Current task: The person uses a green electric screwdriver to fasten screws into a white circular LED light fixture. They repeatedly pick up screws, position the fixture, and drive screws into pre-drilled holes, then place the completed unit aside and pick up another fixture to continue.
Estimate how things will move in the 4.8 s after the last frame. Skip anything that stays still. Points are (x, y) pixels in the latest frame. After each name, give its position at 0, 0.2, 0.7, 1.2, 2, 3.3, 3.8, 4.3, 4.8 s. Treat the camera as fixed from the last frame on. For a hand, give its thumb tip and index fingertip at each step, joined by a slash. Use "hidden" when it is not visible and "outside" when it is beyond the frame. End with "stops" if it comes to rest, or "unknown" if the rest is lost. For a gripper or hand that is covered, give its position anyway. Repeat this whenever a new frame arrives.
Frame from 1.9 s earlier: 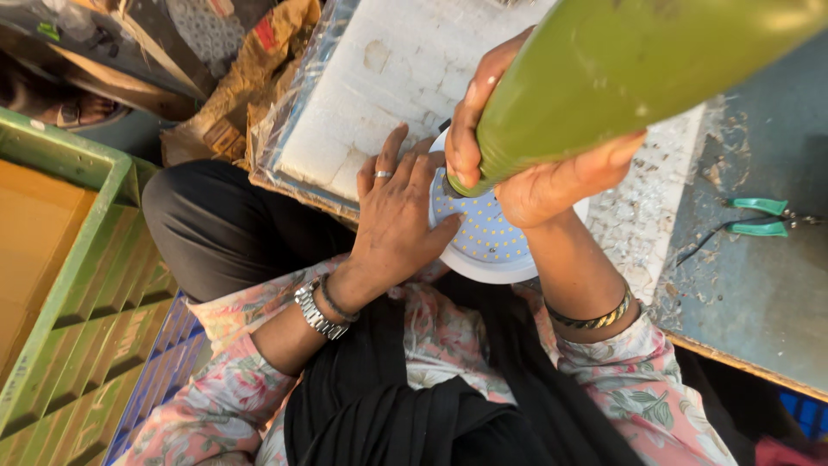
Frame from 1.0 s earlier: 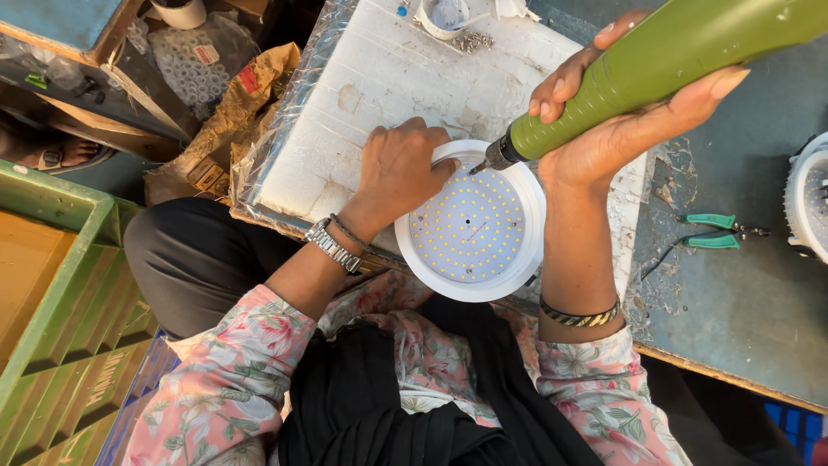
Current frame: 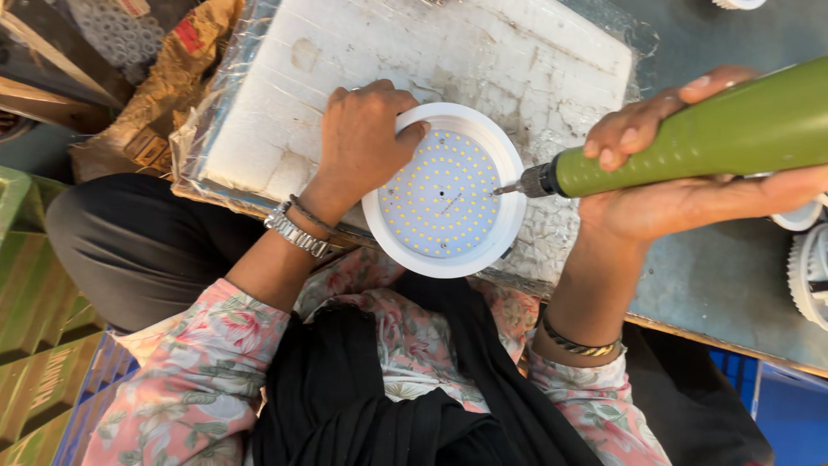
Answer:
green electric screwdriver: (699, 136) (697, 137) (666, 152) (647, 167) (616, 204) (594, 209) (602, 206) (593, 244) (593, 206)
white round LED light fixture: (442, 190) (443, 187) (439, 187) (435, 170) (432, 174) (432, 175) (433, 175) (442, 177) (442, 186)
left hand: (423, 127)/(415, 117) (421, 125)/(413, 114) (418, 126)/(413, 119) (427, 230)/(428, 172) (424, 260)/(416, 225) (426, 257)/(417, 223) (426, 253)/(417, 227) (415, 240)/(407, 239) (415, 259)/(407, 244)
right hand: outside/(685, 112) outside/(677, 112) (807, 216)/(669, 124) (813, 193)/(688, 122) (763, 267)/(635, 152) (739, 275)/(587, 173) (770, 284)/(596, 182) (733, 310)/(623, 216) (710, 247)/(617, 176)

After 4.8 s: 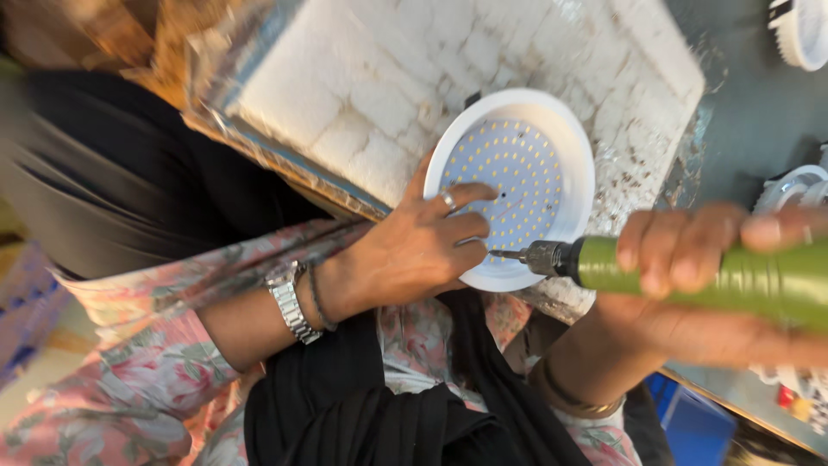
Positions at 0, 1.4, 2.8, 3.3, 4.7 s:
white round LED light fixture: (508, 190) hidden outside stops
white round LED light fixture: hidden hidden outside (569, 202) (542, 199)
left hand: (466, 276)/(462, 258) (530, 159)/(531, 130) (542, 160)/(518, 157) (539, 258)/(539, 198) (521, 314)/(520, 211)

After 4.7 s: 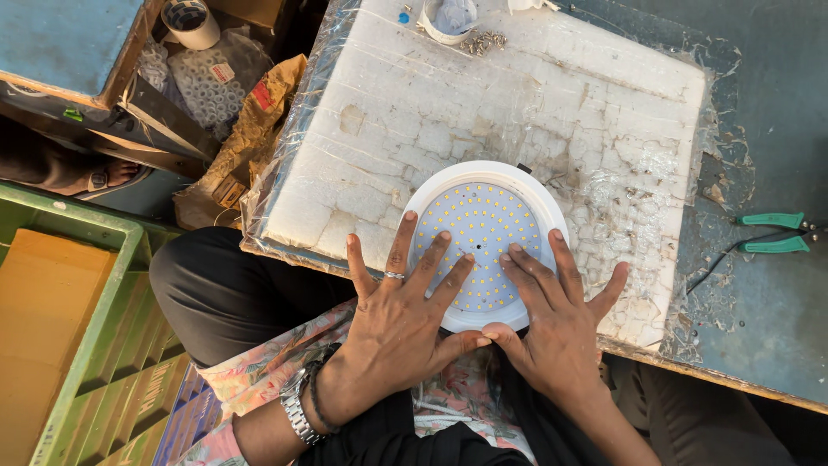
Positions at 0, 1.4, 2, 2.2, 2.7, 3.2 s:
white round LED light fixture: (481, 247) (485, 248) (483, 249) (484, 250) (496, 257) (496, 257)
left hand: (487, 344)/(465, 261) (483, 350)/(454, 270) (481, 352)/(457, 271) (481, 352)/(457, 272) (493, 310)/(486, 253) (620, 182)/(661, 188)
right hand: (478, 326)/(507, 261) (482, 309)/(510, 258) (484, 311)/(511, 258) (485, 312)/(511, 258) (509, 313)/(531, 260) (691, 321)/(707, 300)

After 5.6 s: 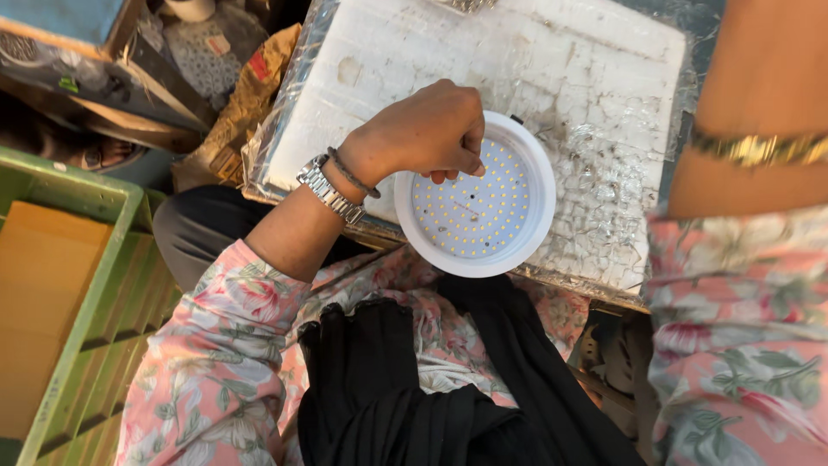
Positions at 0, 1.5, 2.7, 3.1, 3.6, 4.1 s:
green electric screwdriver: hidden (612, 48) (554, 18) (674, 66) (678, 65) (735, 98)
white round LED light fixture: (475, 194) (460, 208) (454, 206) (464, 198) (467, 192) (467, 192)
left hand: (476, 169)/(460, 166) (453, 193)/(447, 174) (442, 189)/(441, 160) (428, 205)/(439, 189) (442, 203)/(438, 192) (497, 204)/(488, 206)
right hand: outside (747, 97)/outside (658, 27)/(533, 15) (821, 89)/(688, 45) outside/(673, 74) outside/(747, 87)

